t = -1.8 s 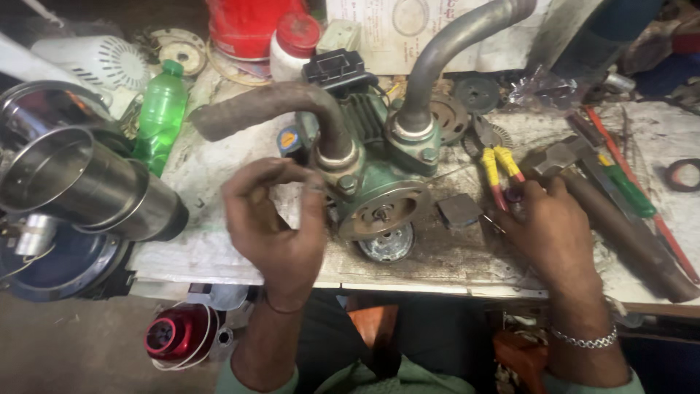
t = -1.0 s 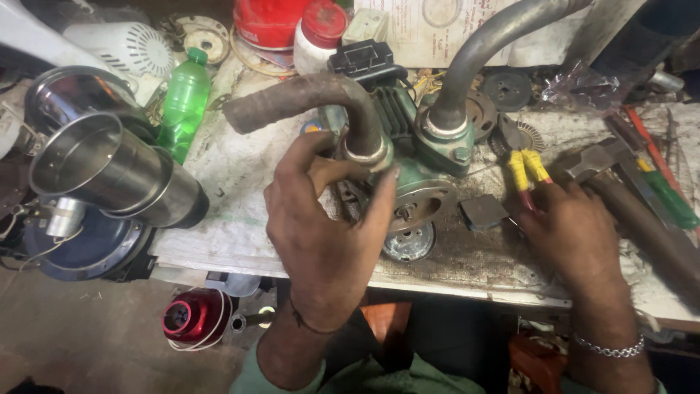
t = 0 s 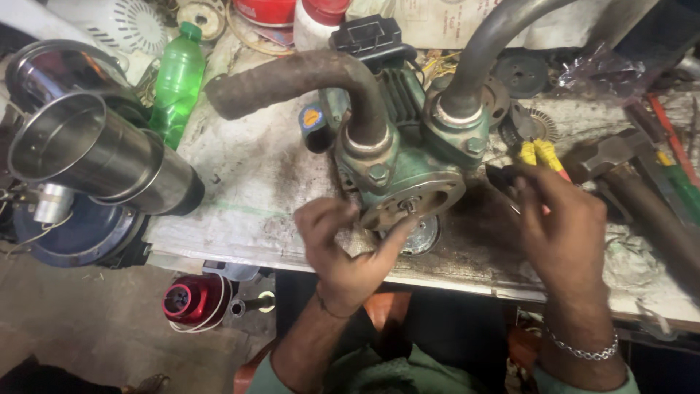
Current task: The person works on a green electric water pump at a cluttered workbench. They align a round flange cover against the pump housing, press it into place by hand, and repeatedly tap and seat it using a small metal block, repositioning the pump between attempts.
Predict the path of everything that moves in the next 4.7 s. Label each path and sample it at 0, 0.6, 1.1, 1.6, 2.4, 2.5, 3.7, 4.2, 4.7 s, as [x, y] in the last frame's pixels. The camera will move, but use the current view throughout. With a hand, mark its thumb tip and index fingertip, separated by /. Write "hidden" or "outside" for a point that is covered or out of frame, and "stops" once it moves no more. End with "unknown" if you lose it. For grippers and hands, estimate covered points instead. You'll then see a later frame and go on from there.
green water pump with two bent pipes: [405, 137] [404, 137] [404, 135] [403, 123] [402, 126] [401, 128] [394, 129] [396, 125] [401, 127]
small flat dark grey block: [501, 180] [502, 177] [471, 183] [494, 176] [472, 187] [465, 192] [489, 189] [468, 192] [443, 215]
left hand: [410, 222]/[352, 205] [400, 210]/[360, 187] [386, 207]/[366, 197] [379, 203]/[365, 182] [414, 215]/[369, 186] [411, 217]/[365, 188] [404, 220]/[367, 189] [406, 218]/[367, 183] [398, 229]/[370, 219]
right hand: [521, 188]/[517, 170] [515, 195]/[517, 151] [473, 187]/[491, 160] [461, 208]/[490, 175] [447, 216]/[485, 182] [446, 217]/[483, 185] [460, 225]/[501, 151] [461, 215]/[476, 159] [437, 247]/[442, 215]

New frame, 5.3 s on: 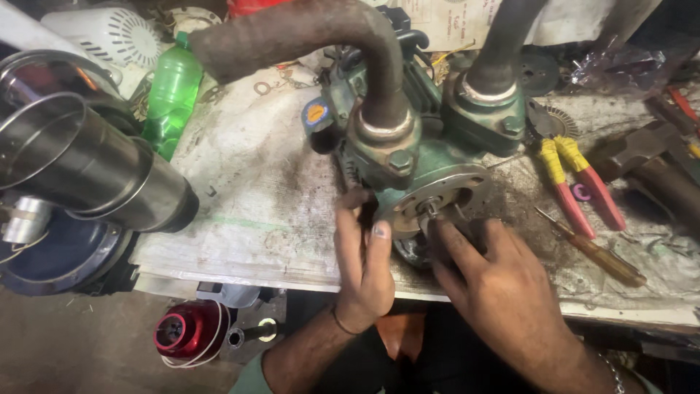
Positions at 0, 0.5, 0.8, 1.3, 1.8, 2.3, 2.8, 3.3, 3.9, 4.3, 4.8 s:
small flat dark grey block: [440, 234] [425, 230] [426, 232] [425, 232] [420, 231] [419, 229] [420, 227] [421, 232] [418, 224] stops
left hand: [380, 229]/[373, 193] [388, 213]/[395, 196] [387, 213]/[398, 196] [389, 211]/[398, 204] [388, 213]/[397, 206] [389, 213]/[397, 205] [387, 215]/[395, 200] [389, 213]/[395, 199] [391, 213]/[400, 205] [389, 213]/[398, 204] [388, 212]/[388, 193]
right hand: [438, 264]/[441, 222] [426, 253]/[424, 227] [429, 251]/[428, 228] [422, 247]/[421, 225] [418, 234]/[418, 239] [415, 239]/[423, 242] [416, 238]/[426, 242] [411, 242]/[425, 243] [408, 229]/[421, 221] stops

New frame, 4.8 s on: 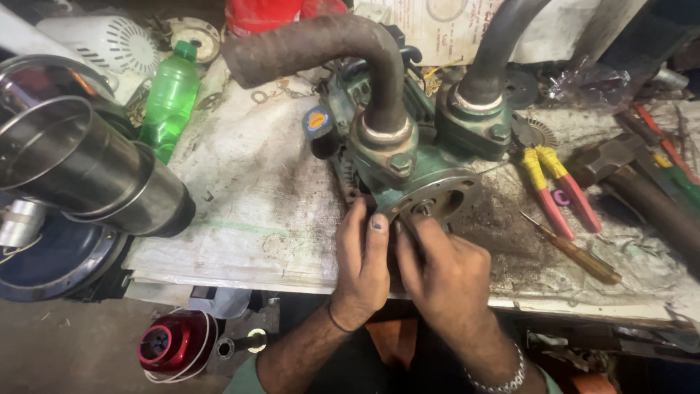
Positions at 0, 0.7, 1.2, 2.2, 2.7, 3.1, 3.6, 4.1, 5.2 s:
small flat dark grey block: [407, 228] [405, 226] [404, 228] [467, 221] [462, 221] [459, 220] [438, 234] [431, 231] [430, 229]
right hand: [404, 234]/[414, 221] [404, 234]/[412, 220] [403, 235]/[409, 219] [454, 217]/[468, 232] [452, 217]/[462, 228] [443, 215]/[457, 206] [417, 230]/[435, 224] [411, 224]/[420, 219] [413, 223]/[419, 222]

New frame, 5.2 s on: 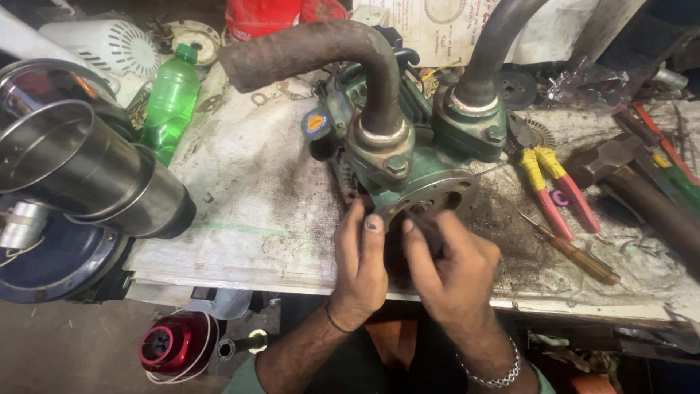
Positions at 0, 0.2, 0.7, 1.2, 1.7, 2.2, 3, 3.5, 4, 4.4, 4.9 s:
small flat dark grey block: [429, 230] [438, 229] [419, 244] [421, 232] [420, 231] [424, 232] [427, 228] [434, 225] [433, 227] [424, 233] [422, 231]
left hand: [375, 218]/[384, 205] [376, 218]/[384, 203] [375, 222]/[367, 201] [375, 223]/[380, 203] [374, 220]/[376, 199] [374, 221]/[371, 199] [375, 224]/[371, 201] [379, 222]/[382, 205] [379, 221]/[382, 203] [379, 219]/[387, 208] [378, 220]/[379, 200]
right hand: [412, 224]/[418, 223] [421, 221]/[436, 210] [406, 237]/[412, 220] [407, 228]/[417, 212] [409, 222]/[418, 213] [413, 222]/[417, 213] [409, 227]/[415, 218] [415, 225]/[424, 217] [415, 229]/[421, 218] [412, 229]/[419, 221] [412, 225]/[416, 222]

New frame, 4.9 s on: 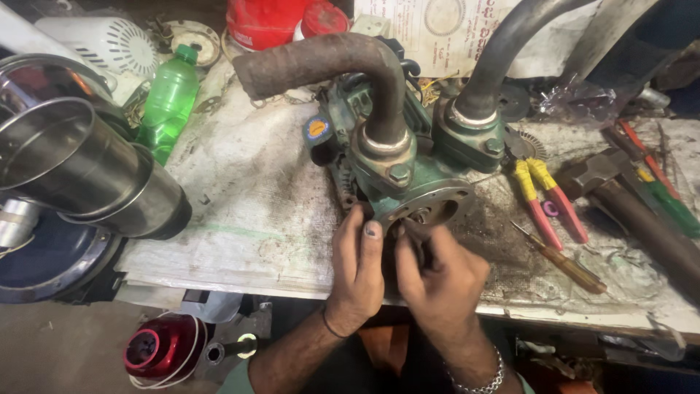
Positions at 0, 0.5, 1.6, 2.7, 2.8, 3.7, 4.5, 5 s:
small flat dark grey block: [417, 238] [409, 246] [453, 228] [461, 228] [445, 237] [462, 229] [456, 236] [443, 249]
left hand: [374, 226]/[374, 206] [374, 225]/[382, 212] [377, 219]/[388, 211] [374, 224]/[375, 205] [374, 224]/[378, 210] stops
right hand: [407, 231]/[411, 228] [400, 246]/[407, 233] [438, 223]/[450, 210] [435, 219]/[448, 215] [433, 222]/[447, 217] [452, 240]/[453, 222] [435, 226]/[450, 216] [430, 272]/[454, 228]

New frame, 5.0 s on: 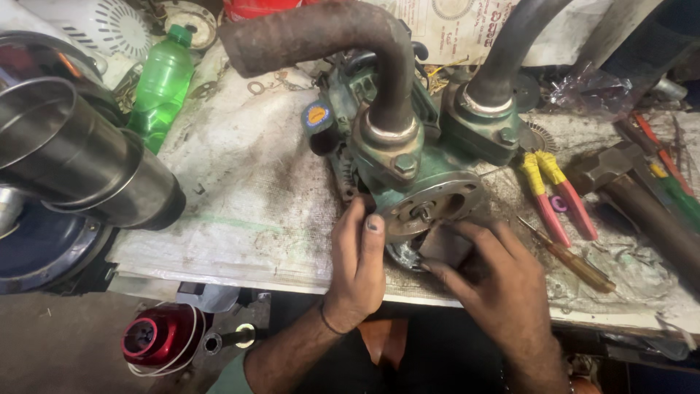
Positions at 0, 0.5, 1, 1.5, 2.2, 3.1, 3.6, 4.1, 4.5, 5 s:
small flat dark grey block: [445, 244] [451, 250] [489, 238] [481, 232] [462, 215] [452, 212] [442, 212] [440, 211] [440, 212] [446, 221]
right hand: [431, 267]/[457, 222] [440, 263]/[472, 228] [505, 242]/[492, 227] [471, 234]/[481, 216] [443, 231]/[474, 191] [450, 221]/[466, 200] [447, 220]/[453, 199] [448, 223]/[449, 201] [444, 223]/[453, 201] [440, 229]/[447, 202]

